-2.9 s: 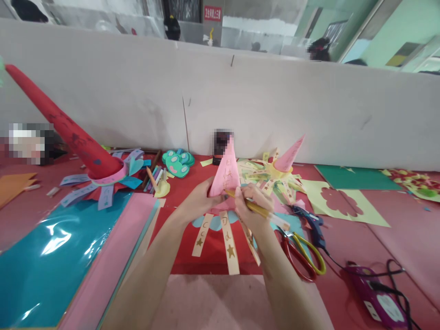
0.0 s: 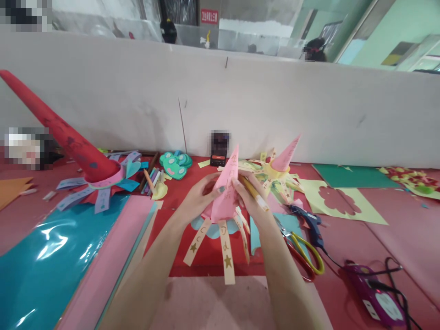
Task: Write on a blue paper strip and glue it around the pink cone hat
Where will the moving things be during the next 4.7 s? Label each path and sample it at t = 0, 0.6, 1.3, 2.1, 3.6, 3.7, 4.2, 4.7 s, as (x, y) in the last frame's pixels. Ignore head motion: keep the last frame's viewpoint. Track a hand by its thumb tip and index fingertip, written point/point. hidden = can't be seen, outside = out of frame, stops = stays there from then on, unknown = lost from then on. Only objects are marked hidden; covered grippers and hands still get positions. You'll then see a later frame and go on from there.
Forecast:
pink paper cone hat with lettered strips: (225, 196) (224, 197) (219, 209) (225, 197) (236, 197) (236, 198) (232, 207) (228, 201)
gold marker pen: (254, 193) (256, 197) (258, 201) (264, 201) (280, 197) (279, 197) (273, 199) (267, 195)
left hand: (224, 189)/(223, 176) (224, 197)/(221, 180) (227, 225)/(232, 188) (236, 206)/(229, 176) (233, 206)/(233, 183) (234, 209)/(235, 184) (235, 209)/(237, 189) (232, 203)/(231, 187)
right hand: (237, 182)/(235, 175) (231, 188)/(232, 181) (233, 197)/(231, 189) (240, 184)/(238, 180) (256, 177)/(255, 172) (253, 180)/(251, 174) (249, 183)/(244, 180) (243, 182)/(245, 177)

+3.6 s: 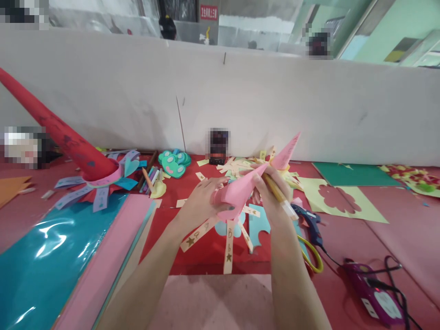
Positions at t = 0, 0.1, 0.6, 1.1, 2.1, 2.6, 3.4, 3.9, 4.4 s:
pink paper cone hat with lettered strips: (234, 196) (233, 197) (230, 206) (226, 200) (228, 193) (223, 190) (217, 199) (213, 193) (214, 195)
gold marker pen: (278, 195) (277, 196) (271, 198) (265, 193) (261, 198) (258, 197) (288, 186) (242, 204) (233, 206)
left hand: (231, 205)/(231, 181) (232, 208)/(233, 182) (233, 208)/(235, 188) (230, 202)/(229, 186) (235, 205)/(230, 175) (232, 193)/(224, 175) (214, 186)/(220, 180) (216, 183)/(216, 173) (218, 185)/(217, 173)
right hand: (254, 175)/(253, 170) (251, 179)/(249, 172) (247, 182)/(241, 178) (240, 180)/(243, 175) (236, 182)/(245, 177) (237, 180)/(246, 173) (270, 169)/(270, 166) (226, 204)/(230, 192) (220, 202)/(229, 201)

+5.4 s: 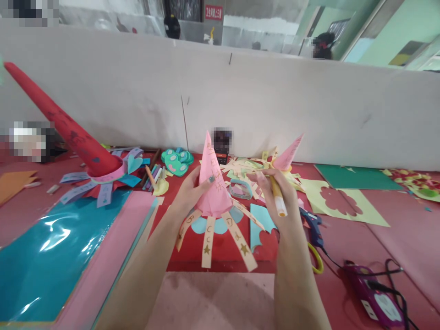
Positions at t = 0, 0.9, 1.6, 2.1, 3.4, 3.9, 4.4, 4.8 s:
pink paper cone hat with lettered strips: (212, 187) (235, 196) (230, 209) (229, 192) (232, 213) (232, 216) (227, 215) (221, 204)
gold marker pen: (277, 195) (271, 199) (273, 216) (271, 209) (275, 214) (261, 202) (267, 196) (271, 193)
left hand: (216, 177)/(214, 169) (238, 194)/(236, 174) (236, 222)/(243, 191) (235, 202)/(234, 175) (237, 209)/(244, 189) (230, 195)/(240, 191) (233, 192)/(237, 187) (220, 183)/(221, 179)
right hand: (258, 178)/(258, 179) (253, 177)/(254, 178) (248, 192)/(239, 187) (241, 196)/(245, 175) (243, 192)/(244, 183) (246, 211)/(240, 193) unknown

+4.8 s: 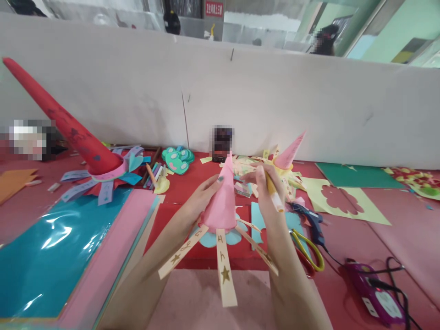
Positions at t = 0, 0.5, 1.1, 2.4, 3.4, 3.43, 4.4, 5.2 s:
gold marker pen: (272, 191) (252, 180) (251, 178) (258, 204) (253, 203) stops
left hand: (221, 181)/(222, 177) (219, 173)/(223, 175) (230, 182)/(230, 180) (223, 174)/(228, 179) (223, 175)/(227, 179) (223, 175)/(227, 179) stops
right hand: (259, 171)/(251, 170) (272, 170)/(244, 178) (269, 171)/(240, 172) (233, 184)/(238, 198) (233, 186)/(240, 201) (233, 186)/(240, 201) (228, 187)/(233, 199) (230, 188)/(241, 206)

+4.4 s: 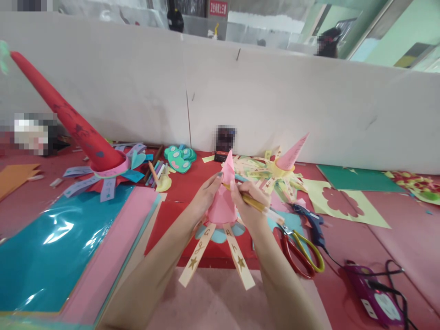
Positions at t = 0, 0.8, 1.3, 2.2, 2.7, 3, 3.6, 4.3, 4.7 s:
gold marker pen: (254, 203) (254, 204) (262, 206) (263, 205) (263, 206) (263, 206) (260, 205) (256, 204) (259, 202)
right hand: (232, 187)/(237, 199) (235, 187)/(245, 205) (241, 186)/(250, 205) (241, 184)/(247, 202) (245, 184)/(251, 203) (243, 185)/(251, 204) (240, 187)/(248, 205) (236, 187)/(244, 205) (240, 185)/(246, 204)

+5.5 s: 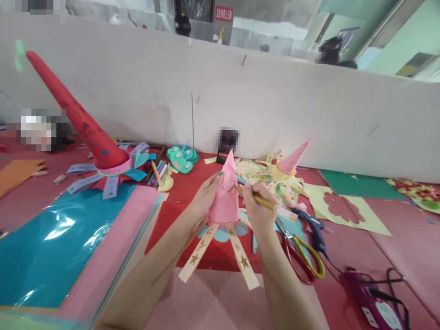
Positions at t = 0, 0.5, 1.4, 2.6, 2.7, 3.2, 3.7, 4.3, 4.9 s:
pink paper cone hat with lettered strips: (225, 199) (225, 199) (226, 203) (221, 206) (221, 206) (223, 207) (222, 206) (224, 211) (229, 216)
gold marker pen: (265, 203) (271, 207) (253, 204) (240, 232) (241, 232) (243, 230) (241, 231) (237, 233) (241, 236)
left hand: (224, 172)/(230, 177) (223, 174)/(229, 176) (219, 190)/(215, 178) (227, 209)/(219, 193) (226, 207)/(220, 193) (226, 207)/(223, 194) (222, 205)/(221, 193) (224, 208)/(224, 194) (227, 212)/(231, 201)
right hand: (246, 183)/(253, 202) (251, 183)/(252, 198) (249, 192)/(247, 184) (235, 220)/(237, 208) (237, 220)/(238, 207) (240, 220)/(241, 207) (235, 219)/(237, 207) (227, 221)/(233, 206) (230, 219)/(234, 206)

